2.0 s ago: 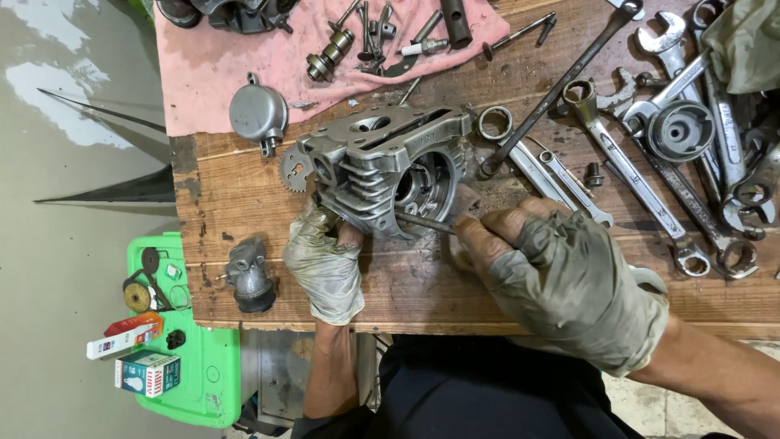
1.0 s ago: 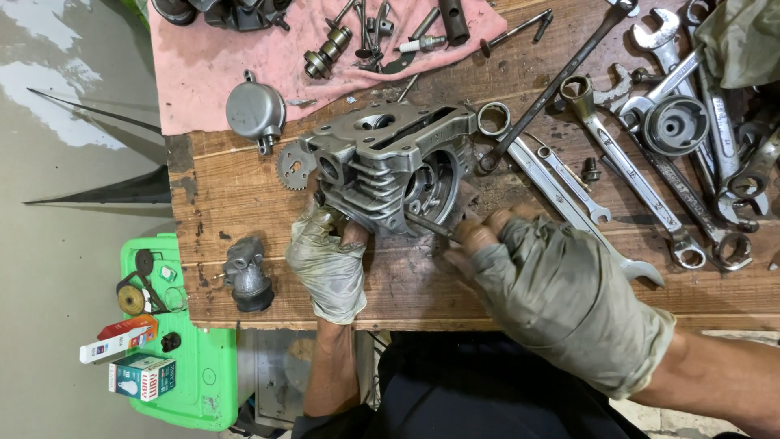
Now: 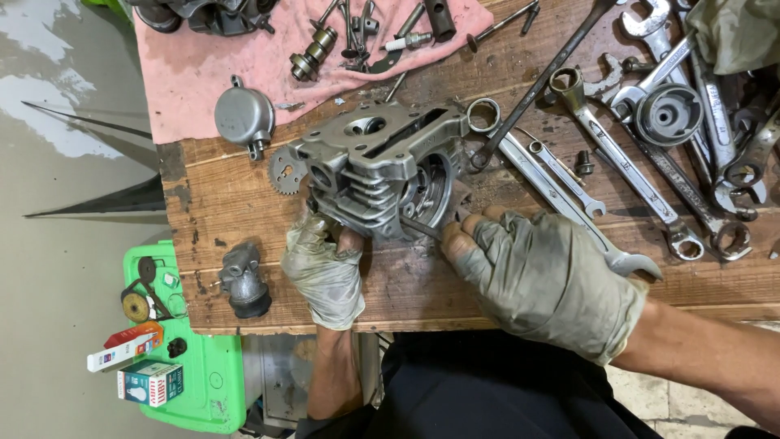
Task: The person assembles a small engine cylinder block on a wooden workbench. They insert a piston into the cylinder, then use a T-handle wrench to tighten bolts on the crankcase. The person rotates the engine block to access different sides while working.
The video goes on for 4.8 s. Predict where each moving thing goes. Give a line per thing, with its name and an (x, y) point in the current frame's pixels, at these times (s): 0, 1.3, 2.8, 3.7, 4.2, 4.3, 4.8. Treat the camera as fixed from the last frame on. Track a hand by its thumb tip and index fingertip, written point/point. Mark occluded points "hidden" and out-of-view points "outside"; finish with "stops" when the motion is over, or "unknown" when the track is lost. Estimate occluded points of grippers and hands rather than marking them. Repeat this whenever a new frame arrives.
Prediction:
grey finned cylinder head: (383, 168) (411, 161) (416, 175) (411, 178) (411, 182) (409, 184) (387, 198)
thin metal rod tool: (429, 232) (487, 240) (562, 184) hidden hidden hidden hidden
left hand: (334, 230)/(322, 190) (372, 221)/(351, 200) (386, 238)/(315, 205) (357, 227)/(337, 173) (389, 218)/(300, 192) (385, 241)/(313, 210) (358, 245)/(294, 216)
right hand: (475, 250)/(444, 216) (526, 263)/(535, 299) (574, 211)/(574, 211) (413, 247)/(415, 190) (426, 241)/(425, 186) (429, 236)/(427, 184) (383, 260)/(385, 232)

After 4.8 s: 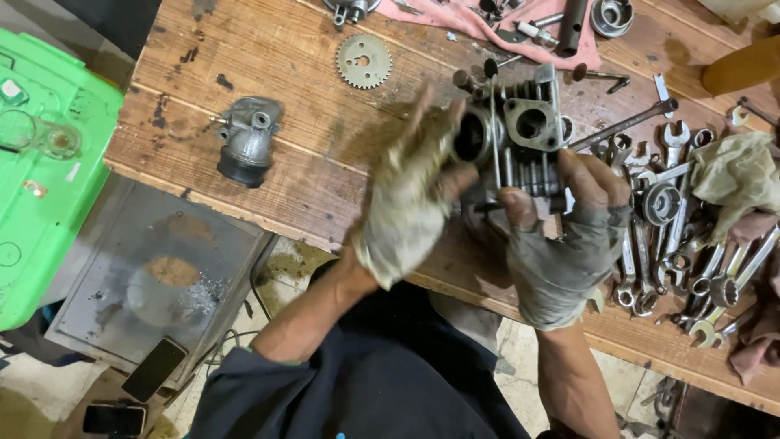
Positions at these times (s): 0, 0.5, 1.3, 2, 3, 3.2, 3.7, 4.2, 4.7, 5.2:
grey finned cylinder head: (514, 137) (520, 129) (481, 117) (485, 139) stops
left hand: (476, 160)/(460, 94) (417, 164)/(460, 99) (409, 98)/(458, 82) (431, 101)/(406, 142) (406, 139)/(413, 138) (398, 140)/(406, 137) (375, 153)/(377, 160) (376, 149)/(381, 140) (377, 156)/(382, 156) (481, 100)/(467, 48)
right hand: (512, 183)/(565, 155) (570, 141)/(598, 79) (544, 109)/(550, 87) (579, 91)/(558, 117) outside outside outside (512, 9)/outside outside (727, 32)/outside

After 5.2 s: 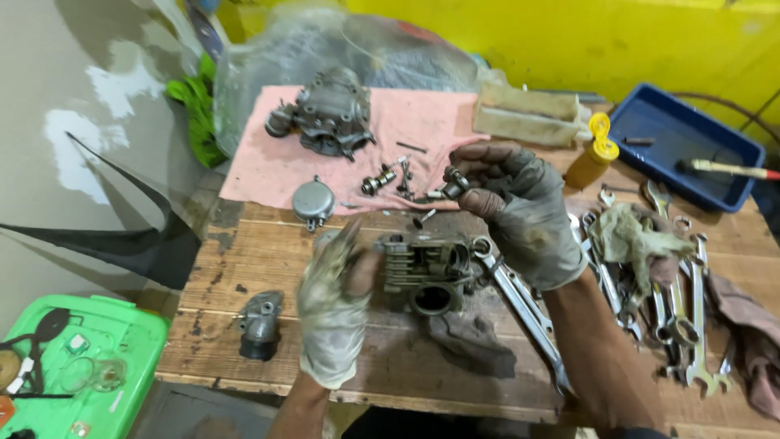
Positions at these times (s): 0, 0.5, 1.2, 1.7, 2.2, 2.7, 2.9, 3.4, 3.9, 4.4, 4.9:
small metal rocker arm: (453, 184) (454, 169) (448, 153) (448, 164) (454, 180) (463, 305) (443, 321) (431, 333) (418, 331) (427, 313) (432, 317)
left hand: (378, 258)/(363, 235) (436, 144)/(451, 148) (449, 143)/(461, 113) (447, 144)/(446, 121) (445, 163)/(438, 151) (435, 302)/(428, 285) (445, 328)/(436, 315) (437, 337)/(428, 316) (436, 329)/(427, 324) (436, 317)/(424, 306) (438, 310)/(428, 303)
right hand: (461, 202)/(467, 151) (465, 162)/(454, 158) (478, 150)/(457, 146) (468, 148)/(463, 163) (463, 197)/(466, 172) (461, 329)/(475, 292) (442, 334)/(449, 309) (440, 329)/(441, 312) (458, 312)/(468, 297) (472, 310)/(477, 298) (468, 315)/(472, 303)

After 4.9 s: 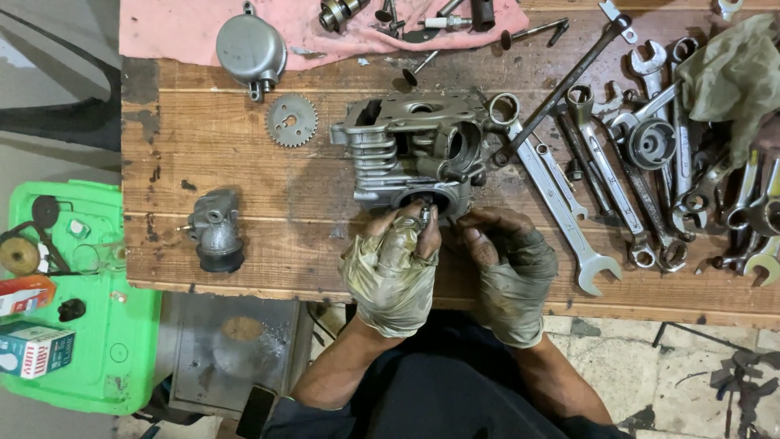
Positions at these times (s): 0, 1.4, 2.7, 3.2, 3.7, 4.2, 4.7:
grey finned cylinder head: (409, 155) (409, 155) (409, 164) (413, 157) (407, 156) (402, 174) (413, 175)
short steel shaft pin: (450, 7) (450, 7) (450, 7) (436, 5) (410, 0) outside (411, 61)
left hand: (428, 215)/(413, 209) (429, 207)/(415, 213) (337, 29)/(346, 6) outside outside (432, 0)/outside (450, 89)/(453, 45)
right hand: (469, 221)/(475, 205) (463, 215)/(463, 191) (420, 220)/(425, 215) (422, 224)/(430, 213) (418, 224)/(425, 212) stops

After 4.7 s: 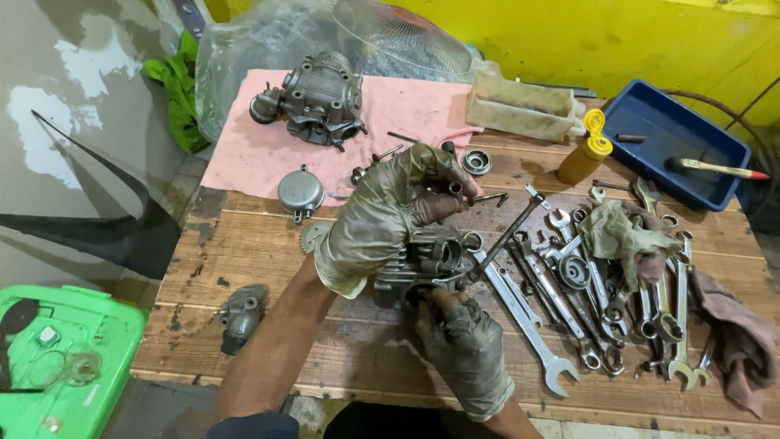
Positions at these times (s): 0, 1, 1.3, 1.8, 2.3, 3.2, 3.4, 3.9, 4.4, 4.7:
grey finned cylinder head: (424, 268) (401, 269) (404, 271) (406, 268) (402, 267) (399, 266) (399, 265) (402, 266) (399, 260) (406, 261)
short steel shaft pin: (453, 188) (363, 301) (368, 310) (369, 308) (370, 311) (370, 312) (354, 311) (354, 311) (370, 301) (374, 301)
left hand: (467, 200)/(469, 184) (370, 298)/(363, 291) (375, 302)/(371, 301) (374, 305)/(367, 300) (374, 313)/(365, 307) (361, 309)/(362, 300) (363, 318)/(336, 304) (370, 318)/(345, 303) (361, 315)/(357, 309) (353, 313)/(362, 312)
right hand: (427, 305)/(432, 293) (418, 298)/(422, 298) (433, 295)/(431, 295) (436, 294)/(431, 293) (430, 298)/(428, 296) (430, 300)/(437, 294) (429, 299)/(437, 293) (428, 300)/(437, 295) (441, 297)/(441, 299) (443, 301)/(458, 302)

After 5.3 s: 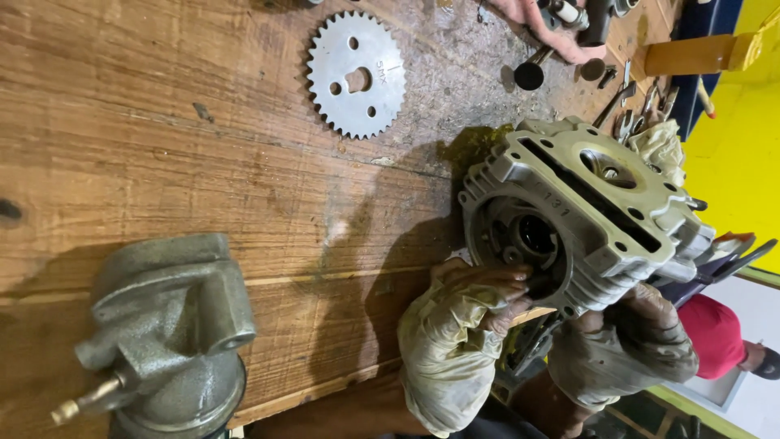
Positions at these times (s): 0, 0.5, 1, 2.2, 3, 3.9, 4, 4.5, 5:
grey finned cylinder head: (579, 217) (580, 214) (584, 210) (603, 228) (620, 235) (621, 233) (621, 235) (607, 227) (612, 233)
left hand: (499, 300)/(512, 299) (533, 291)/(536, 280) (517, 289)/(528, 278) (530, 271)/(517, 269) (572, 283)/(559, 285) (574, 285)/(568, 279) (575, 279)/(569, 274) (560, 268)/(556, 265) (550, 266)/(549, 266)
right hand: (589, 296)/(621, 289) (591, 296)/(622, 292) (589, 285)/(608, 290) (627, 311)/(634, 294) (616, 304)/(623, 298) (617, 298)/(624, 307) (620, 297)/(635, 302) (600, 294)/(617, 304) (616, 298)/(630, 310)

